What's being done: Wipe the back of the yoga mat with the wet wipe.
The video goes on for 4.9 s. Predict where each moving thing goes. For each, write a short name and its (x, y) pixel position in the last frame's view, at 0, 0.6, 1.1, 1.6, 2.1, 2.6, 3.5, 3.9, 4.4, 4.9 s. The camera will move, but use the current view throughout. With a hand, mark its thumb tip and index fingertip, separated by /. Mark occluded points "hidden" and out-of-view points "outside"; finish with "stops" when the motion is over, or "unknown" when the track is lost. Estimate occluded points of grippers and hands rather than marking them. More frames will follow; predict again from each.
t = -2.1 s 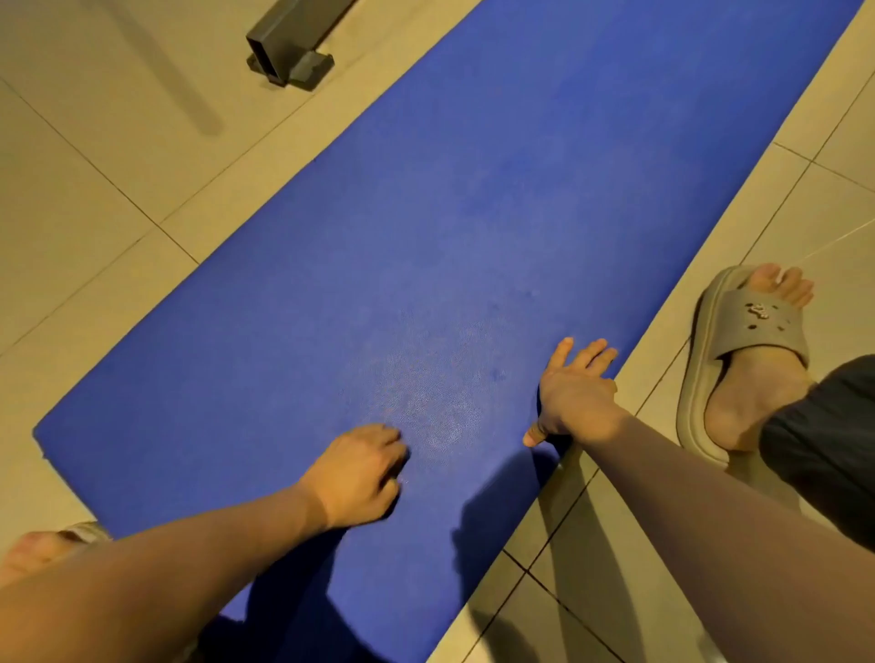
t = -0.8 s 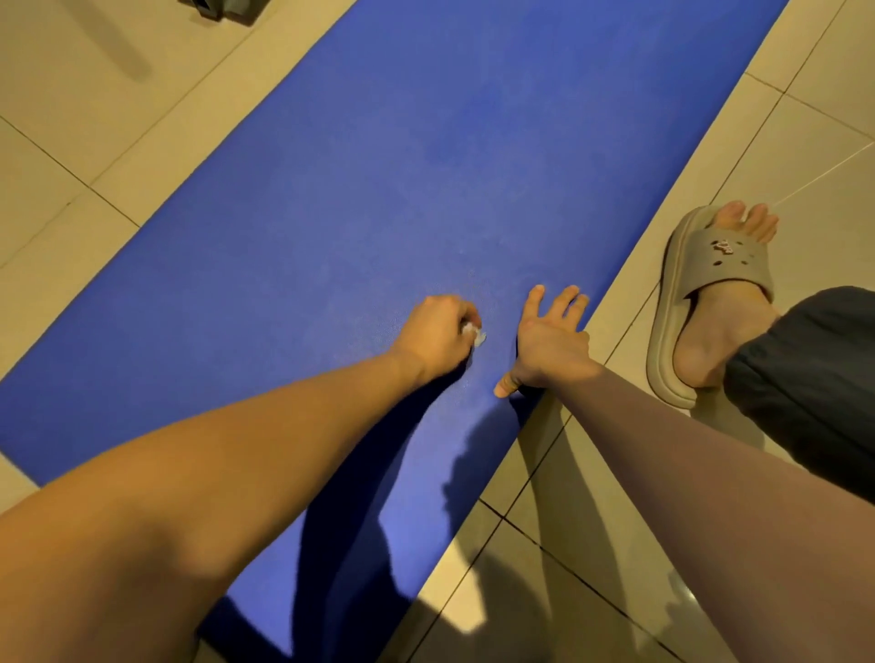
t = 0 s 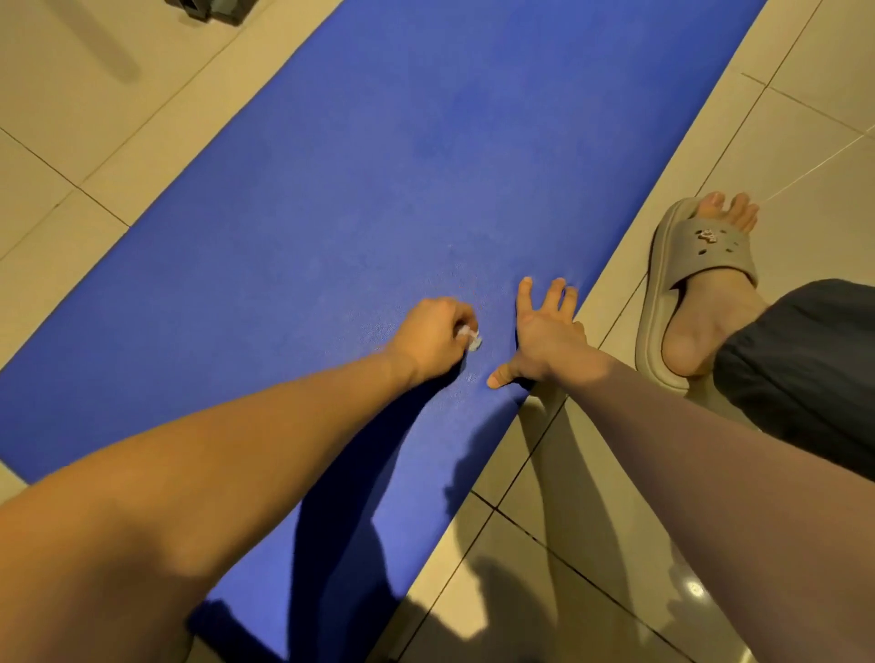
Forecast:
crumpled white wet wipe: (469, 338) (471, 333) (411, 452) (493, 339) (439, 429) (430, 416) (532, 319) (445, 442) (501, 384) (543, 330)
left hand: (453, 333)/(465, 343) (457, 326)/(468, 339) (405, 440)/(410, 447) (484, 335)/(490, 342) (428, 433)/(438, 428) (399, 423)/(376, 391) (375, 455)/(374, 382) stops
right hand: (488, 384)/(529, 277) (520, 361)/(538, 285) (526, 339)/(534, 276) (524, 336)/(545, 276) (454, 430)/(460, 406) (444, 402)/(444, 400) (544, 336)/(541, 330) (479, 474)/(461, 460) (515, 407)/(505, 402) (554, 345)/(546, 346)

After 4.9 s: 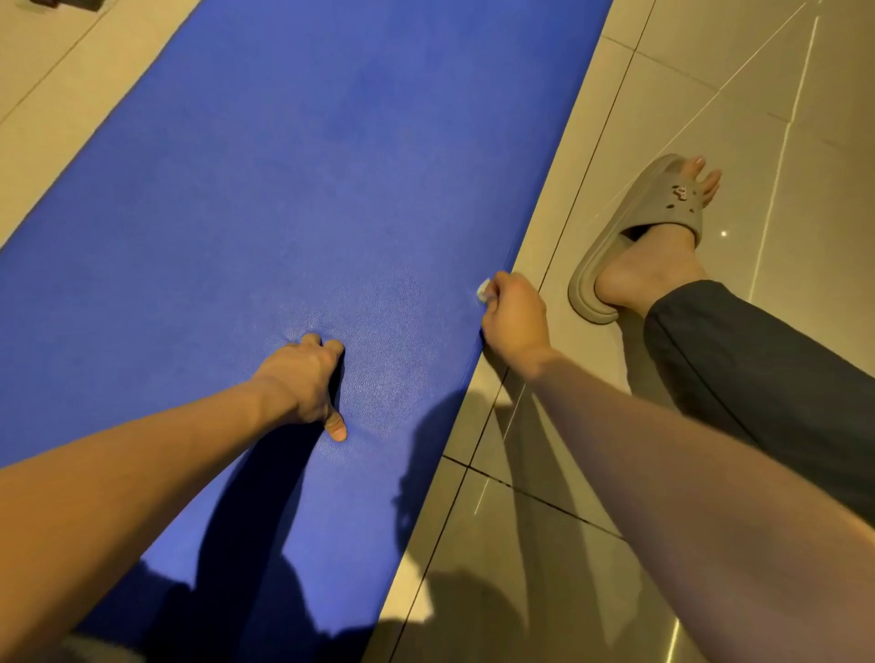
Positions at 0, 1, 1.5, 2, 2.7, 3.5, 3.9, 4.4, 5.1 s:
crumpled white wet wipe: (484, 291) (437, 340) (384, 432) (399, 396) (439, 420) (365, 553) (431, 443) (348, 601) (350, 612)
left hand: (342, 443)/(327, 370) (344, 442)/(327, 367) (345, 444)/(328, 368) (343, 445)/(326, 369) (302, 581)/(275, 447) (265, 600)/(286, 495) (271, 616)/(288, 501) (273, 626)/(290, 502) (271, 630)/(290, 503)
right hand: (496, 304)/(489, 306) (457, 353)/(446, 345) (418, 449)/(405, 443) (415, 409)/(409, 405) (447, 432)/(443, 424) (368, 557)/(368, 544) (445, 446)/(443, 449) (376, 612)/(352, 603) (380, 624)/(357, 615)

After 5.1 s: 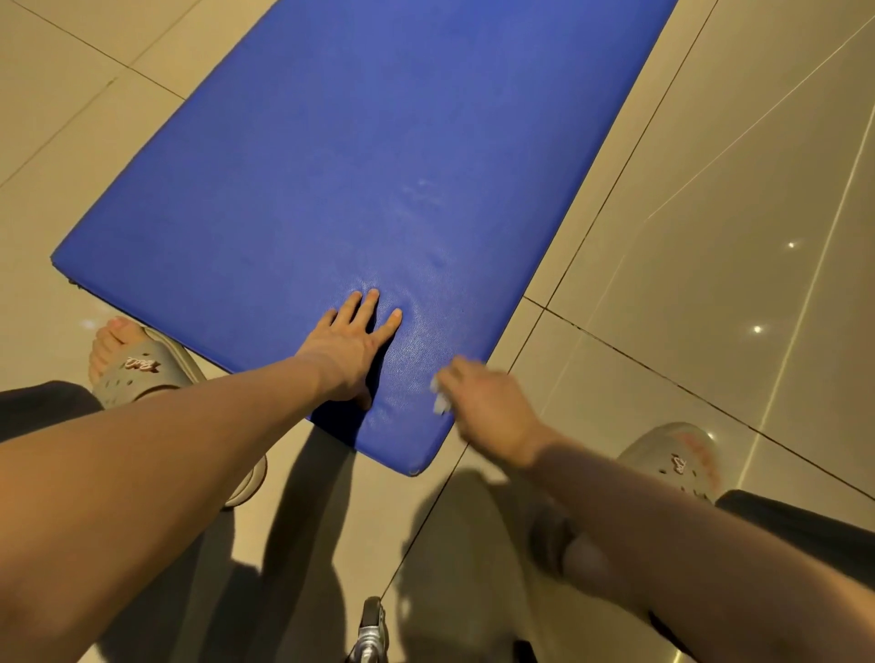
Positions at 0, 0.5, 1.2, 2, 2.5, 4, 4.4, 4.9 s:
crumpled white wet wipe: (440, 395) (399, 463) (385, 469) (418, 383) (376, 436) (355, 398) (451, 260) (361, 337)
left hand: (374, 402)/(398, 304) (374, 403)/(398, 305) (373, 405)/(398, 305) (372, 403)/(397, 304) (373, 403)/(397, 303) (341, 374)/(303, 265) stops
right hand: (463, 410)/(446, 397) (410, 462)/(418, 467) (408, 480)/(405, 477) (436, 397)/(427, 392) (394, 440)/(388, 436) (371, 407)/(373, 408) (461, 259)/(464, 267) (389, 352)/(377, 346)

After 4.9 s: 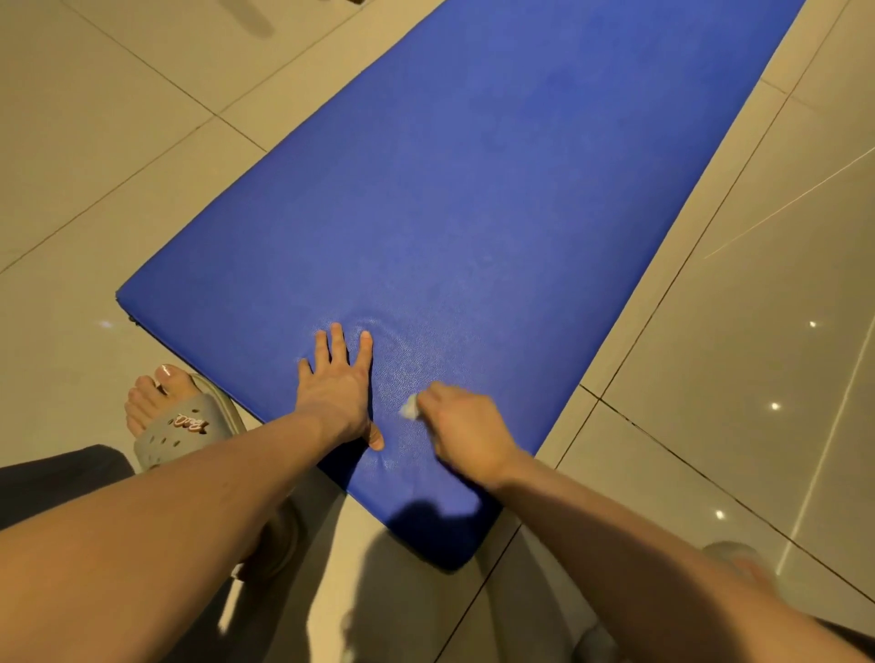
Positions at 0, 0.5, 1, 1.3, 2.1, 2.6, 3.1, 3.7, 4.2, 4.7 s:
crumpled white wet wipe: (412, 407) (404, 400) (472, 342) (384, 428) (389, 378) (348, 400) (436, 296) (443, 271) (346, 340) (316, 362)
left hand: (385, 445)/(360, 327) (384, 445)/(362, 327) (386, 444)/(362, 328) (381, 432)/(365, 327) (335, 399)/(310, 290) (336, 398)/(308, 290) (335, 397)/(310, 289) (306, 381)/(302, 273) (311, 381)/(309, 268) (313, 378)/(308, 267)
right hand: (438, 427)/(426, 419) (421, 422)/(422, 415) (481, 352)/(483, 357) (405, 454)/(394, 438) (412, 404)/(398, 393) (364, 426)/(356, 419) (446, 301)/(445, 301) (451, 279)/(452, 272) (372, 368)/(360, 354) (337, 389)/(327, 372)

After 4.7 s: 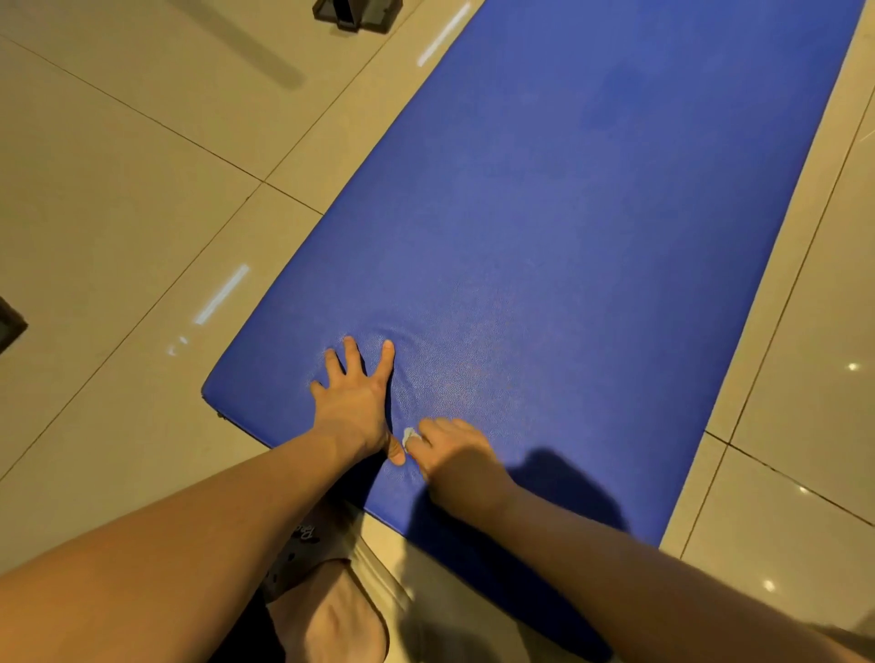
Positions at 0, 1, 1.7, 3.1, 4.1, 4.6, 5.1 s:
crumpled white wet wipe: (410, 439) (515, 383) (557, 512) (678, 482) (630, 598) (603, 647) (486, 570)
left hand: (411, 458)/(386, 337) (409, 460)/(389, 337) (446, 489)/(404, 410) (492, 539)/(418, 423) (500, 542)/(419, 423) (502, 546)/(422, 421) (429, 518)/(403, 447)
right hand: (436, 465)/(424, 449) (530, 399)/(525, 393) (565, 515)/(567, 518) (691, 489)/(680, 500) (641, 588)/(632, 608) (607, 641)/(604, 649) (492, 570)/(492, 577)

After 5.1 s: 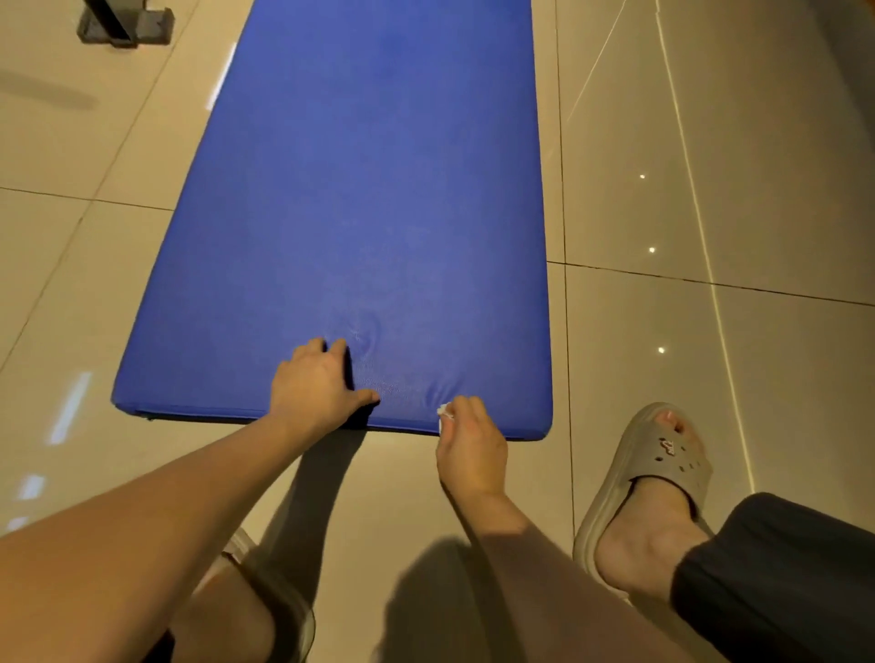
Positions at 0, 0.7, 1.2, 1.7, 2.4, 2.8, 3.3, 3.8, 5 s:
crumpled white wet wipe: (444, 416) (451, 405) (367, 388) (438, 399) (391, 388) (427, 406) (369, 405) (361, 410) (504, 410)
left hand: (383, 395)/(338, 358) (365, 403)/(306, 336) (363, 402)/(304, 336) (365, 401)/(305, 337) (339, 419)/(306, 336) stops
right hand: (449, 412)/(451, 419) (457, 409)/(458, 407) (376, 392)/(376, 387) (442, 403)/(445, 405) (387, 395)/(392, 390) (431, 416)/(430, 409) (376, 425)/(370, 411) (372, 427)/(364, 421) (515, 405)/(510, 414)

